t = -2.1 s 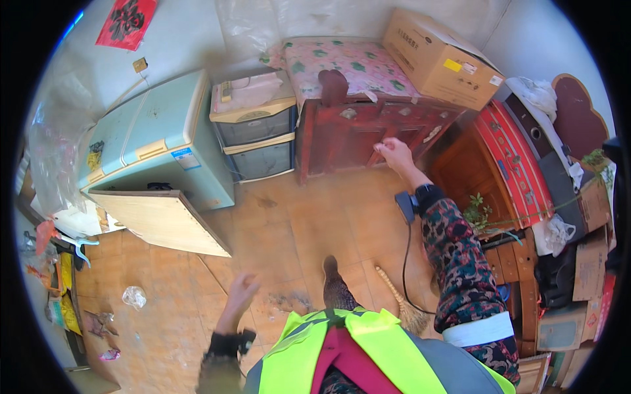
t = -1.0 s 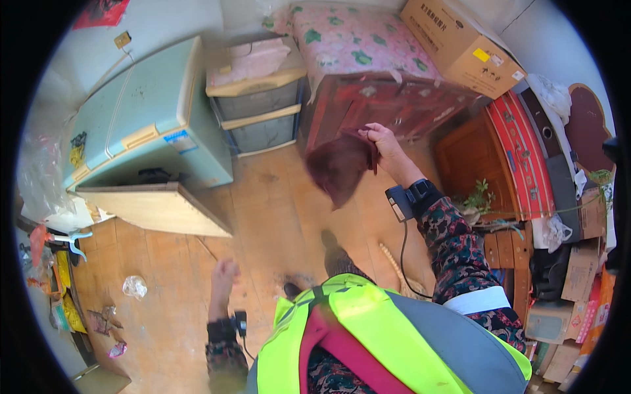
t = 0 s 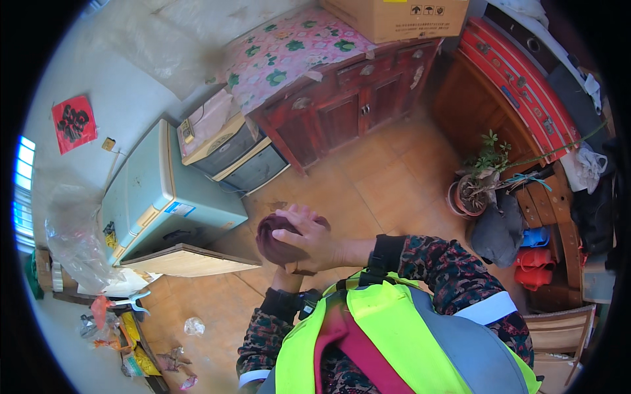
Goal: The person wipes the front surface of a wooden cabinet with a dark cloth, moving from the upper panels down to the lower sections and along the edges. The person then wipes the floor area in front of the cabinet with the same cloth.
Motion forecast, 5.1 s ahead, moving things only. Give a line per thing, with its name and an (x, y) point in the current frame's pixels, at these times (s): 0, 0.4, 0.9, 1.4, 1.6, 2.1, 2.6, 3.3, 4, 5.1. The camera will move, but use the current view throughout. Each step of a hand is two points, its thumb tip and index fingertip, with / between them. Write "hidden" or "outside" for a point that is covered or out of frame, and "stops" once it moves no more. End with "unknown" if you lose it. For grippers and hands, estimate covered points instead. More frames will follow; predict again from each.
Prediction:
dark maroon cloth: (279, 239) (356, 161) (356, 154) (390, 173) (392, 166) (403, 165) (438, 195) (438, 176) (446, 146) (473, 150)
left hand: (281, 224)/(296, 212) (303, 204)/(307, 205) (299, 126)/(304, 127) (305, 116)/(309, 115) (299, 116)/(305, 116) (308, 111)/(315, 116) (358, 83)/(364, 85) (351, 79)/(356, 81) (407, 73)/(410, 80) (401, 59)/(405, 63)
right hand: (286, 269)/(274, 233) (357, 145)/(362, 139) (372, 139)/(362, 145) (412, 163)/(403, 166) (408, 159)/(400, 162) (416, 160)/(410, 161) (451, 193)/(445, 193) (448, 174)/(443, 178) (457, 150)/(451, 149) (475, 150)/(472, 152)

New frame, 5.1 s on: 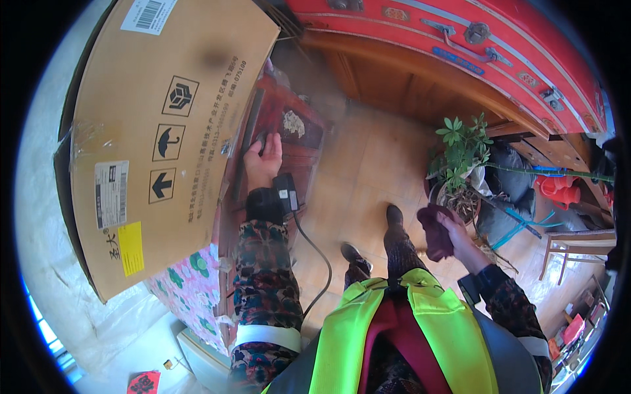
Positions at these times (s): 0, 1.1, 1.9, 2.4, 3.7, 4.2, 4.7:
dark maroon cloth: (436, 231) (293, 186) (270, 106) (297, 147) (288, 152) (287, 212) (278, 231)
left hand: (254, 142)/(265, 136) (224, 271)/(206, 257) (225, 270)/(204, 256) (226, 270)/(204, 254) (227, 266)/(203, 249) stops
right hand: (440, 211)/(436, 205) (285, 162)/(290, 148) (266, 113)/(279, 94) (294, 120)/(300, 109) (280, 136)/(295, 115) (280, 188)/(287, 169) (270, 203)/(279, 185)

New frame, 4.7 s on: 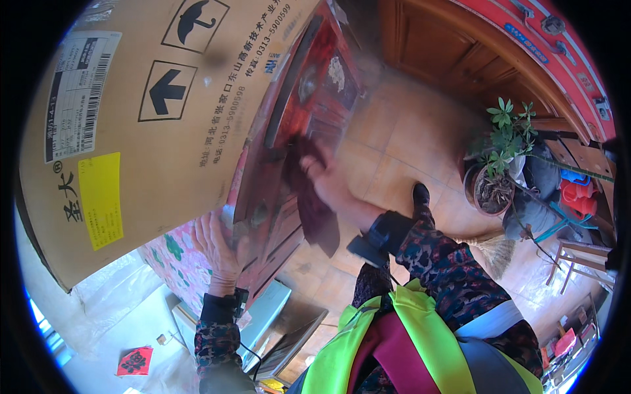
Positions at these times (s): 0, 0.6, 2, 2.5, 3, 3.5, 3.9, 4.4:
dark maroon cloth: (312, 195) (326, 167) (291, 160) (288, 166) (292, 158) (281, 188) (298, 202) (291, 205)
left hand: (245, 234)/(213, 212) (244, 235)/(213, 213) (248, 237)/(214, 211) (245, 236)/(210, 214) (288, 268)/(249, 257) (323, 218)/(311, 210) (301, 228)/(288, 224) (300, 226)/(290, 223)
right hand: (305, 158)/(317, 138) (316, 140)/(329, 115) (284, 176)/(293, 148) (301, 182)/(291, 161) (310, 174)/(292, 165) (296, 193)/(284, 196) (295, 197)/(287, 203) (288, 193)/(273, 207)

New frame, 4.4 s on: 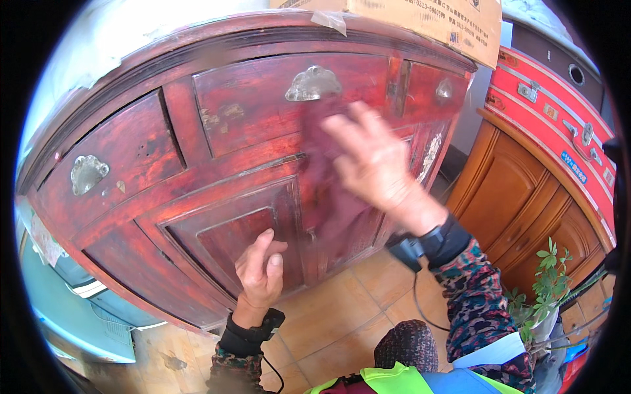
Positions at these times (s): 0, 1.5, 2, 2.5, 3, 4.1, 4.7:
dark maroon cloth: (328, 172) (259, 193) (192, 96) (238, 88) (219, 127) (75, 160) (164, 100)
left hand: (274, 251)/(267, 229) (265, 260)/(260, 240) (252, 260)/(247, 239) (251, 255)/(242, 236) (267, 254)/(258, 235) (237, 263)/(226, 247) (226, 262)/(214, 248)
right hand: (340, 156)/(326, 124) (235, 130)/(207, 131) (244, 127)/(210, 116) (281, 116)/(248, 100) (253, 160)/(216, 144) (120, 167)/(97, 172) (205, 102)/(153, 103)

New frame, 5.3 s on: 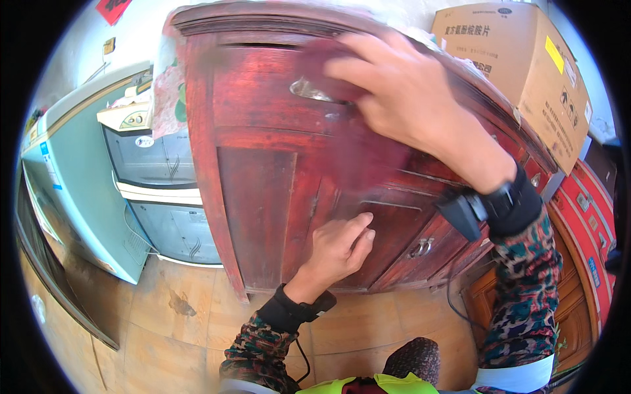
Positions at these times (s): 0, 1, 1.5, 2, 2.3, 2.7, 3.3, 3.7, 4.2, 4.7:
dark maroon cloth: (347, 123) (279, 146) (230, 192) (250, 257) (242, 259) (237, 155) (244, 249) (232, 169) (258, 266) (310, 167)
left hand: (366, 230)/(367, 216) (371, 235)/(372, 223) (382, 270)/(377, 266) (295, 299)/(301, 292) (226, 254)/(246, 245) (252, 173)/(233, 152) (255, 247)/(239, 237) (265, 175)/(236, 160) (267, 258)/(252, 253) (312, 184)/(309, 154)
right hand: (367, 89)/(334, 72) (235, 79)/(212, 72) (225, 150)/(204, 145) (250, 257)/(237, 239) (253, 278)/(249, 245) (377, 304)/(377, 278) (408, 325)/(405, 311) (412, 322)/(408, 311) (408, 327)/(403, 318) (403, 326)/(399, 314)

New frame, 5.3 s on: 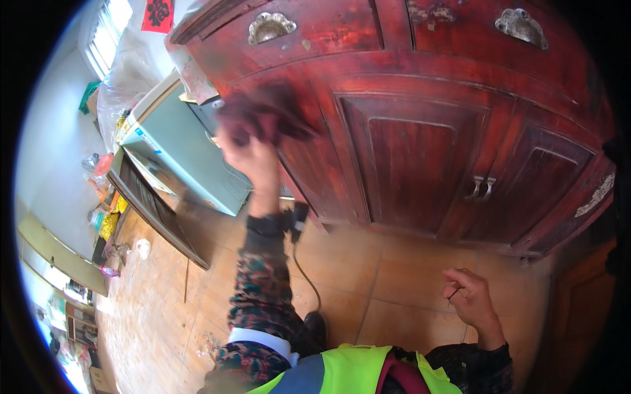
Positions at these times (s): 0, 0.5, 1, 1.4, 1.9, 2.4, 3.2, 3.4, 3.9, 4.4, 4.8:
dark maroon cloth: (261, 116) (445, 93) (471, 112) (439, 101) (577, 178) (558, 163) (586, 197) (566, 213) (566, 260) (615, 177) (606, 161)
left hand: (263, 127)/(243, 120) (418, 113)/(430, 78) (437, 115)/(457, 88) (415, 114)/(442, 83) (562, 160)/(579, 158) (540, 148)/(566, 139) (578, 211)/(583, 209) (554, 236)/(559, 233) (553, 270)/(576, 241) (473, 59)/(483, 16) (468, 54)/(481, 14)
right hand: (444, 292)/(445, 274) (456, 291)/(456, 273) (451, 293)/(450, 273) (449, 302)/(451, 282) (460, 309)/(464, 286) (468, 307)/(468, 291) (479, 319)/(482, 298) (530, 308)/(545, 292) (578, 256)/(589, 248) unknown

